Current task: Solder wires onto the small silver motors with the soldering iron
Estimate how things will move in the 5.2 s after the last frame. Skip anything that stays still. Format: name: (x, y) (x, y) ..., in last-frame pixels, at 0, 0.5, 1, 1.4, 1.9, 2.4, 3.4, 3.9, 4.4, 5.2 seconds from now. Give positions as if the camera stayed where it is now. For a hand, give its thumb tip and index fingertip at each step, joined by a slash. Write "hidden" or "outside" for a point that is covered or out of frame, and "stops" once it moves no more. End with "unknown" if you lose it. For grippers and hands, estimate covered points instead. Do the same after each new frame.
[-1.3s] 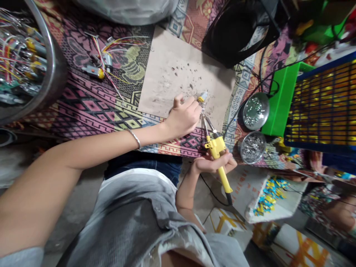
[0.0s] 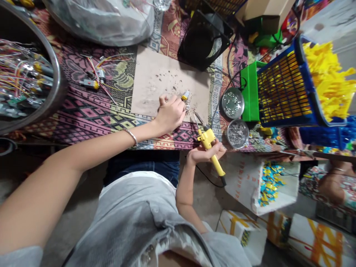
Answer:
yellow soldering iron: (209, 142) (208, 141) (207, 141) (203, 133) (200, 134) (202, 135) (213, 131) (209, 128) (209, 131) (209, 131)
left hand: (182, 109)/(183, 113) (182, 104)/(181, 106) (175, 100)/(172, 100) (173, 101)/(172, 103) (170, 98)/(175, 97) (173, 98)/(178, 99) (182, 98)/(185, 105) (184, 99)/(186, 105) (184, 100)/(186, 106) (183, 103)/(186, 105)
right hand: (222, 145)/(214, 147) (222, 145)/(214, 147) (220, 145)/(212, 147) (211, 134)/(207, 136) (208, 135)/(205, 136) (213, 137)/(207, 138) (227, 132)/(218, 140) (222, 126)/(215, 135) (222, 130)/(215, 137) (222, 131)/(215, 138)

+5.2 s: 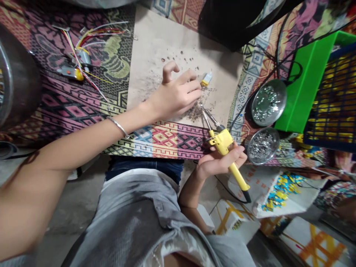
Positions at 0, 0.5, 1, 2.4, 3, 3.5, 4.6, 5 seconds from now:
yellow soldering iron: (224, 144) (224, 145) (223, 144) (238, 145) (241, 136) (239, 135) (238, 137) (236, 138)
left hand: (195, 100)/(199, 104) (194, 96)/(194, 102) (193, 97)/(194, 100) (192, 112)/(197, 110) (192, 114)/(200, 108) (192, 114)/(199, 108) (194, 114)/(201, 109) (195, 114)/(202, 108)
right hand: (242, 149)/(230, 153) (244, 150)/(231, 155) (243, 148)/(231, 154) (257, 150)/(243, 153) (264, 139)/(249, 142) (258, 137)/(248, 139) (258, 139)/(247, 141) (255, 141)/(245, 143)

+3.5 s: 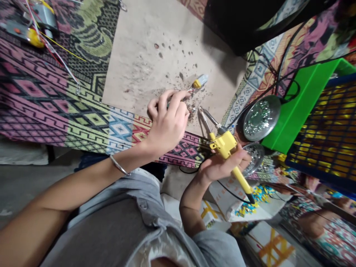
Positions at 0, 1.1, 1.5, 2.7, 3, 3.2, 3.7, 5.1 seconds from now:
yellow soldering iron: (226, 147) (225, 149) (223, 149) (217, 151) (215, 151) (212, 152) hidden (216, 153)
right hand: (244, 153)/(234, 153) (243, 155)/(233, 154) (240, 156)/(230, 156) (231, 158)/(225, 163) (225, 160)/(222, 166) (220, 162)/(218, 166) unknown

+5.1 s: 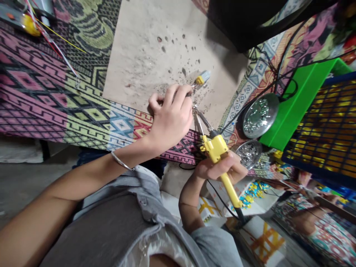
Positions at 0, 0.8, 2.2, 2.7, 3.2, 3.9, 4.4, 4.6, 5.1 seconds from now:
yellow soldering iron: (217, 150) (219, 151) (224, 152) (224, 152) (225, 154) (224, 151) (226, 146) stops
left hand: (187, 111)/(195, 109) (186, 111)/(196, 108) (182, 105)/(189, 95) (183, 94)/(188, 94) unknown
right hand: (231, 159)/(223, 162) (234, 161)/(226, 164) (243, 161)/(230, 158) (243, 162)/(230, 157) (245, 164)/(228, 158) (242, 158)/(232, 159) (240, 155)/(233, 157) stops

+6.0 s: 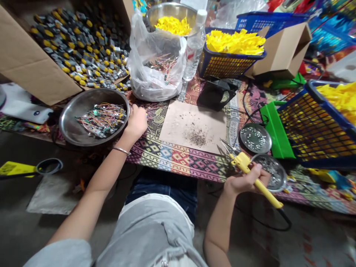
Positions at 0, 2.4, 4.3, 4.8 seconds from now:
left hand: (145, 119)/(143, 116) (138, 131)/(144, 109) (120, 77)/(116, 77) (124, 80)/(116, 81)

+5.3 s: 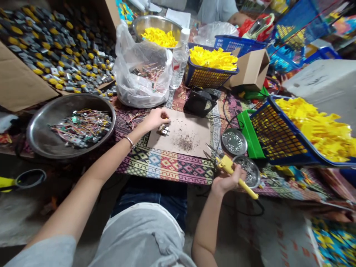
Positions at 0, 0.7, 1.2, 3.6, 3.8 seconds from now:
yellow soldering iron: (227, 165) (227, 164) (221, 163) (216, 162) (217, 163)
small silver motor with yellow cap: (166, 120) (165, 125) (176, 118) (147, 93) (166, 122)
left hand: (170, 121)/(169, 120) (167, 127)/(168, 128) (175, 121)/(176, 120) (148, 98)/(147, 95) (170, 123)/(167, 123)
right hand: (240, 165)/(237, 170) (240, 164)/(236, 170) (235, 162)/(227, 166) (226, 160)/(225, 165) (229, 161)/(227, 166)

